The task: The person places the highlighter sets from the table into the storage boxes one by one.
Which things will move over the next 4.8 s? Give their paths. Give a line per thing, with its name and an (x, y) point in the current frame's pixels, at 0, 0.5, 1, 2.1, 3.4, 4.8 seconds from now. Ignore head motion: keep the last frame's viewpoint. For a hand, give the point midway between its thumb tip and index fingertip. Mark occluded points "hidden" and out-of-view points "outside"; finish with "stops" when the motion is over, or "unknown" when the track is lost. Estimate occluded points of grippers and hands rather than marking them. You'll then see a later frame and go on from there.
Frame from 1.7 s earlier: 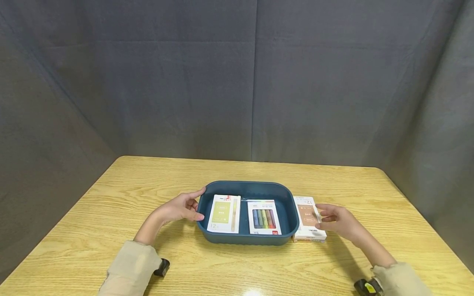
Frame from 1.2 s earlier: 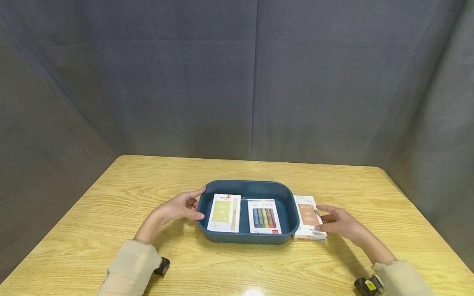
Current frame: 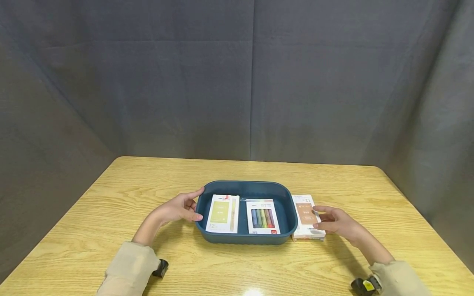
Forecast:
white highlighter box with orange label: (307, 217) (307, 216) (307, 215) (307, 214) (311, 208) (308, 195)
right hand: (309, 213) (310, 213) (312, 212) (315, 215) (320, 206) (320, 193)

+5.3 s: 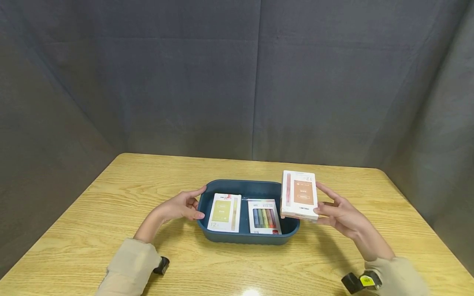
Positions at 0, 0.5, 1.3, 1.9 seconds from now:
white highlighter box with orange label: (299, 195) (290, 199) (282, 200) (277, 208)
right hand: (311, 193) (302, 196) (294, 199) (286, 202)

